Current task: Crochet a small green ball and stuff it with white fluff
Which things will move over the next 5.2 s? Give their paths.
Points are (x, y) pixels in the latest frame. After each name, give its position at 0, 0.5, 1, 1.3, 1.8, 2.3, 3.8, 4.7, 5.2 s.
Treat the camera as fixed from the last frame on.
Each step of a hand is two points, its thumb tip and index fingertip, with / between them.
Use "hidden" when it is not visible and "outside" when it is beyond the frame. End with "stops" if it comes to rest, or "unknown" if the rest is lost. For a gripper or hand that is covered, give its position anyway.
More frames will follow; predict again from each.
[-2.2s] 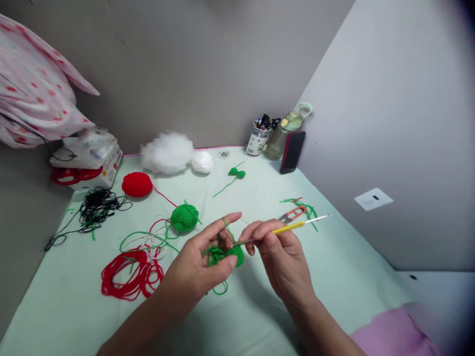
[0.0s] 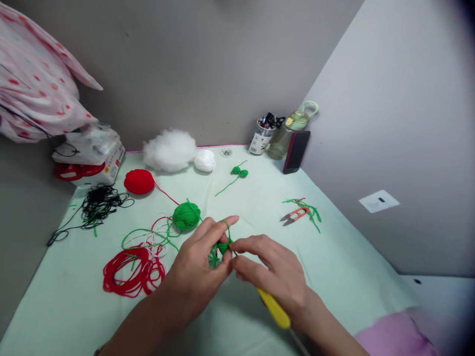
yellow-handled crochet hook: (272, 305) (262, 311) (265, 298) (303, 262) (286, 266) (297, 232) (231, 224) (215, 212) (215, 212)
small green crocheted ball: (222, 248) (228, 237) (240, 242) (234, 249) (237, 249) (231, 255) (212, 233) (250, 197) (216, 225)
left hand: (224, 247)/(238, 218) (228, 240)/(236, 213) (244, 243)/(236, 211) (240, 248)/(240, 215) (244, 245)/(240, 216) (237, 244)/(245, 224) (211, 222)/(214, 223) (232, 273)/(243, 252) (214, 226)/(211, 226)
right hand: (240, 262)/(226, 266) (243, 252)/(230, 255) (246, 253)/(234, 254) (266, 250)/(253, 247) (249, 245)/(237, 240) (275, 233)/(263, 236) (243, 224)/(237, 206) (248, 196)/(250, 192) (213, 222)/(212, 220)

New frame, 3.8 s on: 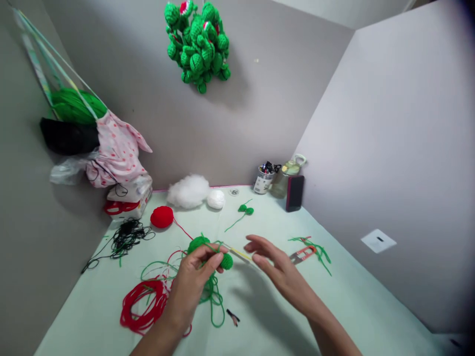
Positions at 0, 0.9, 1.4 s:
yellow-handled crochet hook: (240, 255) (228, 242) (228, 242)
small green crocheted ball: (226, 261) (256, 232) (228, 256)
left hand: (225, 251)/(227, 253) (243, 301)/(252, 282) (226, 257)/(223, 258)
right hand: (251, 255)/(246, 240) (254, 231)/(256, 228) (226, 253)/(224, 251)

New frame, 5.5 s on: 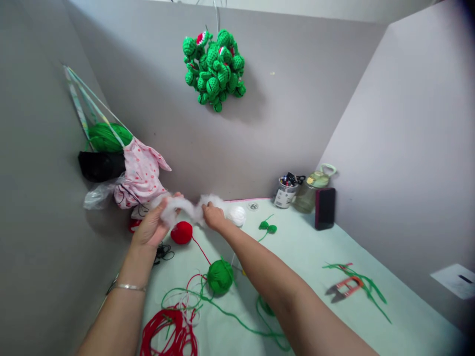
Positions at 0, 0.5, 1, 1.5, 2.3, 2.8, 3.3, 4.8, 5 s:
small green crocheted ball: (267, 305) (267, 305) (267, 305) (273, 299) (265, 284) (267, 280) (265, 277) (262, 279) (263, 283)
tuft of white fluff: (177, 209) (178, 251) (237, 278) (238, 280) (239, 283) (233, 296) (263, 324) (244, 286) (246, 289)
left hand: (170, 194)/(174, 193) (165, 221)/(182, 218) (240, 264)/(251, 260) unknown

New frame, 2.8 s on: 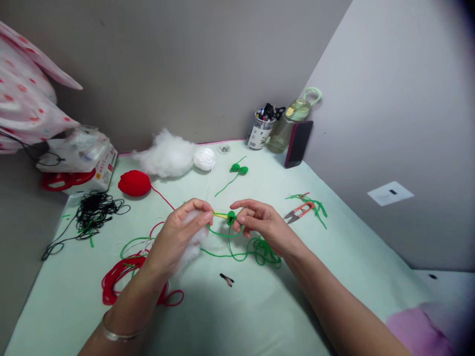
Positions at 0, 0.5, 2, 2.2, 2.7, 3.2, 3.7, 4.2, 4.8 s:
small green crocheted ball: (232, 218) (230, 216) (227, 218) (228, 221) (230, 224) (221, 225) (226, 217) (247, 219) (247, 218)
tuft of white fluff: (193, 239) (226, 255) (208, 227) (210, 229) (218, 235) (215, 235) (206, 243) (239, 242) (234, 239)
left hand: (216, 212)/(210, 216) (244, 253)/(254, 251) (224, 217)/(220, 216) (229, 224)/(220, 220) (222, 229)/(228, 226) (218, 229)/(224, 221) (219, 218)/(221, 209) (234, 224)/(239, 207) (247, 240)/(242, 210)
right hand: (236, 216)/(231, 209) (237, 212)/(231, 209) (228, 226)/(245, 240) (229, 227)/(243, 241) (231, 235)/(241, 250) (227, 231)/(234, 246) (224, 233)/(240, 246) (232, 223)/(243, 234) (228, 221)/(237, 235)

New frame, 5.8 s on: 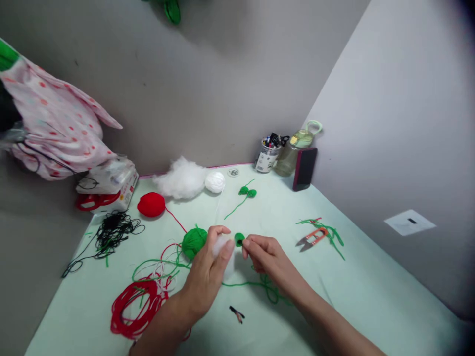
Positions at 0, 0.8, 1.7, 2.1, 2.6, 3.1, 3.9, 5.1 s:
tuft of white fluff: (223, 246) (247, 259) (233, 255) (233, 259) (230, 256) (238, 262) (234, 258) hidden
left hand: (231, 240)/(229, 237) (249, 269)/(247, 232) (231, 253)/(236, 248) (230, 261)/(233, 253) (233, 249)/(229, 250) (236, 257)/(237, 252) (232, 260)/(237, 246) unknown
right hand: (240, 238)/(246, 260) (238, 240)/(251, 258) (240, 252)/(249, 268) (239, 252)/(247, 268) (240, 253)/(245, 272) (246, 248)/(247, 254) (247, 255)/(247, 260) unknown

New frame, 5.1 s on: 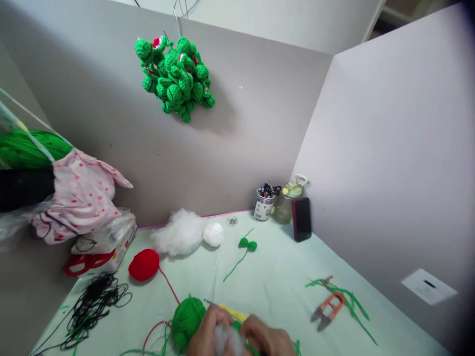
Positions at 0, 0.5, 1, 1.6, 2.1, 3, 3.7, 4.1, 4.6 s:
small green crocheted ball: hidden (236, 322) (234, 328) (238, 324) (231, 330) (238, 332) (236, 333) (242, 328) (239, 330)
tuft of white fluff: hidden (225, 341) (230, 352) outside outside outside outside outside outside

